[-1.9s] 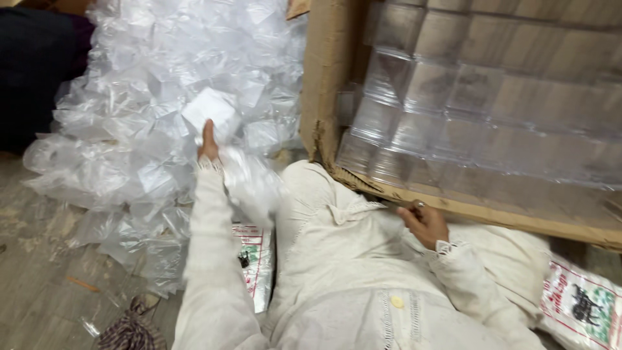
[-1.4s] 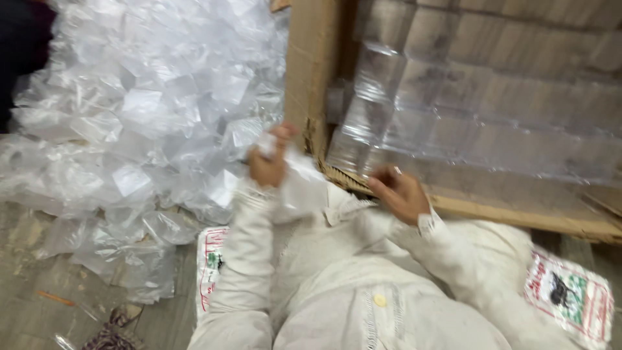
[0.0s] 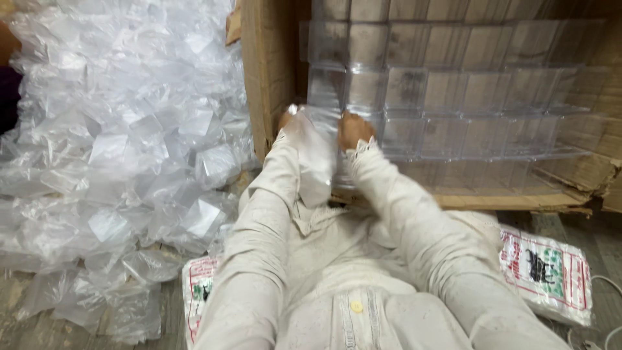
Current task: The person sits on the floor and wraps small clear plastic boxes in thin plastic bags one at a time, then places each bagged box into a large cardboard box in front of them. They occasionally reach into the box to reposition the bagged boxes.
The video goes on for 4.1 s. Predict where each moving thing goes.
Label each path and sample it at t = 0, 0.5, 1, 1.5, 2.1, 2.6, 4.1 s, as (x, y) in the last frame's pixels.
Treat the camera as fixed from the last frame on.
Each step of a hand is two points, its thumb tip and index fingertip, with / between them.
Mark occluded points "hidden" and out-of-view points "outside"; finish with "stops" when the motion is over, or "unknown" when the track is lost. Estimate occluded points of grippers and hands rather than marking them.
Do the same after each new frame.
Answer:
bunch of thin plastic bags: (314, 175) (291, 267) (274, 301) (178, 201) (325, 227) (326, 240) (300, 259)
clear box in thin plastic bag: (323, 126) (285, 214) (288, 219) (135, 154) hidden hidden hidden
clear box in thin plastic bag: hidden hidden hidden hidden hidden (345, 203) (295, 209)
left hand: (311, 104)/(305, 102) (262, 187)/(266, 189) (260, 226)/(265, 221) (159, 140)/(134, 149) (314, 174)/(312, 166) (330, 181)/(321, 200) (260, 192)/(265, 204)
right hand: (338, 113)/(341, 108) (314, 189)/(314, 193) (281, 218)/(278, 211) (318, 198)/(317, 193) (339, 169)/(336, 167) (355, 177)/(352, 188) (309, 186)/(315, 196)

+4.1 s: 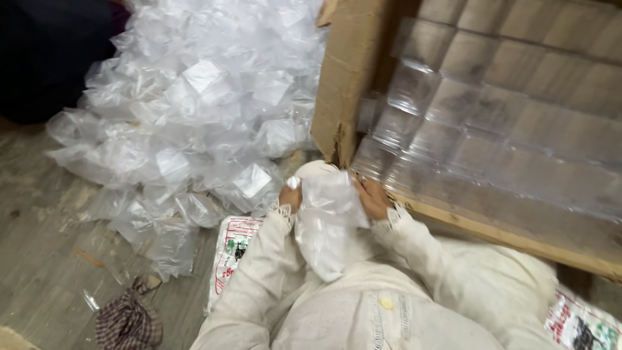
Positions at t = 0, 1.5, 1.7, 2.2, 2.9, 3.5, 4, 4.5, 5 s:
bunch of thin plastic bags: (324, 248) (353, 223) (370, 225) (341, 262) (406, 221) (412, 213) (332, 177) (278, 199) (369, 159)
thin clear plastic bag: hidden hidden hidden (387, 243) (438, 184) (453, 168) (386, 128) (309, 179) (392, 180)
left hand: (305, 173)/(306, 186) (358, 173)/(350, 173) (374, 176)/(371, 172) (380, 191)/(383, 198) (435, 136)/(434, 134) (436, 135)/(430, 137) (327, 123)/(331, 120) (320, 188)/(323, 172) (447, 150)/(435, 150)
right hand: (353, 182)/(356, 193) (381, 171)/(377, 177) (400, 172)/(395, 183) (430, 213)/(427, 212) (483, 157)/(470, 168) (477, 149)/(482, 147) (443, 194)/(467, 163) (425, 205)/(438, 178) (496, 279)/(524, 267)

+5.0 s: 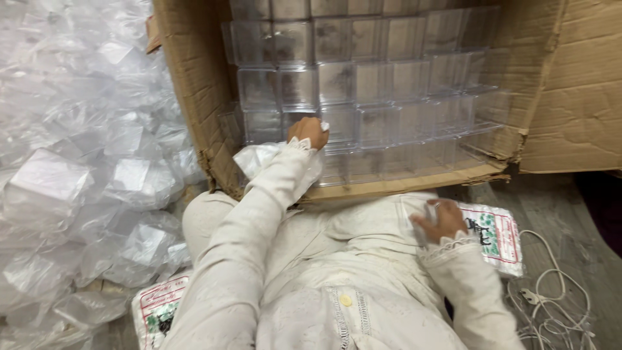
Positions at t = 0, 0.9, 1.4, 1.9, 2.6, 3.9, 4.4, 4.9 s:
bunch of thin plastic bags: (267, 163) (244, 237) (276, 244) (268, 247) (284, 254) (279, 278) (269, 280) (232, 259)
thin clear plastic bag: (296, 173) (271, 220) (295, 235) (297, 233) (323, 242) (320, 261) (316, 259) (277, 244)
small clear plastic box: (336, 171) (338, 172) (337, 170) (356, 163) (320, 196) (315, 212) (310, 207) (327, 195)
left hand: (329, 128)/(321, 131) (248, 194)/(251, 182) (277, 226)/(276, 216) (298, 216)/(294, 210) (311, 208)/(310, 172) (313, 236)/(299, 182) (309, 238)/(290, 186) (214, 255)/(225, 236)
right hand: (412, 216)/(427, 196) (343, 195)/(340, 163) (339, 195)/(334, 166) (348, 185)/(358, 153) (324, 219)/(338, 172) (333, 232)/(330, 184) (322, 230)/(321, 180) (331, 195)/(326, 166)

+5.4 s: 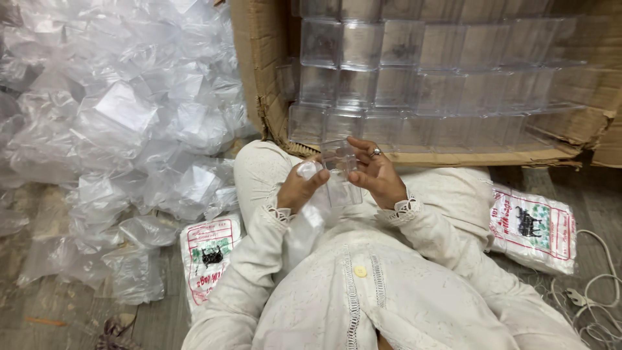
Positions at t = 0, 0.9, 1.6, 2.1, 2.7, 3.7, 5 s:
bunch of thin plastic bags: (303, 228) (314, 210) (324, 199) (299, 229) (348, 194) (237, 188) (345, 201)
thin clear plastic bag: (335, 199) (349, 182) (368, 192) (375, 209) (380, 153) (189, 102) hidden
small clear plastic box: (338, 160) (381, 136) (381, 136) (381, 136) hidden hidden hidden
left hand: (328, 178)/(329, 158) (331, 140)/(347, 130) (343, 136)/(346, 125) (335, 196)/(342, 195) (356, 128)/(360, 130) (185, 109)/(193, 119) (345, 146)/(342, 155)
right hand: (352, 176)/(350, 140) (367, 155)/(375, 119) (384, 187)/(384, 167) (407, 190)/(401, 189) (404, 128)/(399, 138) (338, 171)/(340, 169) (376, 142)/(370, 143)

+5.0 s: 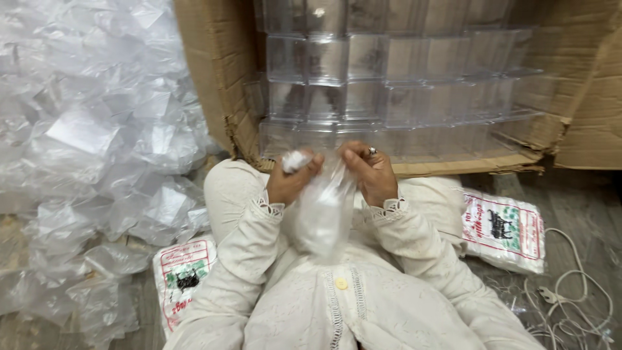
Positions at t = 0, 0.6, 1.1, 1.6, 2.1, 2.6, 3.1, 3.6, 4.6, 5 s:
bunch of thin plastic bags: (323, 214) (352, 169) (358, 187) (336, 213) (200, 196) (290, 184) (385, 171) (285, 216) (314, 211) (315, 213)
clear box in thin plastic bag: (335, 180) (398, 129) (389, 145) (368, 180) (162, 110) hidden hidden hidden hidden hidden
row of clear plastic boxes: hidden hidden hidden hidden hidden (436, 113) (450, 109) (354, 158) (344, 145) (344, 145)
left hand: (319, 159)/(317, 168) (371, 103)/(372, 103) (373, 108)/(371, 114) (352, 152)/(350, 153) (176, 139)/(169, 149) unknown
right hand: (350, 154)/(344, 155) (416, 106)/(421, 96) (422, 122)/(418, 126) (398, 154)/(391, 154) (356, 161)/(355, 163) (456, 141)/(457, 144) (488, 98)/(553, 73) (399, 158)/(431, 125) (336, 161)/(331, 167) (343, 159)/(335, 167)

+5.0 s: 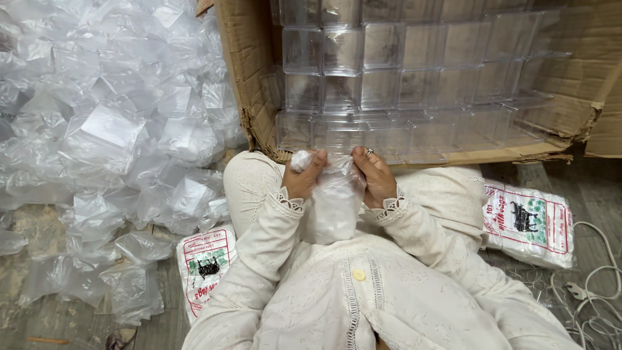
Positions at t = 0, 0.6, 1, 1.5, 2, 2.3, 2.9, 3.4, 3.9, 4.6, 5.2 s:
bunch of thin plastic bags: (330, 204) (331, 228) (326, 200) (280, 234) (290, 256) (271, 289) (225, 171) (311, 200) (329, 209) (337, 204) (356, 216)
clear box in thin plastic bag: (340, 175) (348, 207) (343, 147) (277, 192) (281, 212) (306, 214) (174, 120) hidden hidden hidden hidden
thin clear plastic bag: hidden hidden hidden hidden hidden hidden hidden hidden (335, 175) (370, 176) (371, 180)
left hand: (324, 153)/(325, 166) (329, 186)/(326, 197) (321, 135)/(323, 129) (261, 188)/(261, 185) (258, 188)/(259, 189) (281, 212)/(290, 216) (188, 122)/(182, 135) (283, 149)/(282, 147) (321, 149)/(318, 150) (356, 149)/(356, 153) (360, 160)/(362, 164)
right hand: (358, 151)/(351, 158) (359, 182)/(354, 187) (369, 139)/(365, 127) (311, 172)/(314, 187) (305, 197)/(318, 207) (283, 179)/(287, 179) (294, 169)/(297, 162) (302, 161)/(301, 163) (346, 148)/(345, 161) (403, 146)/(404, 142) (391, 163)/(388, 171)

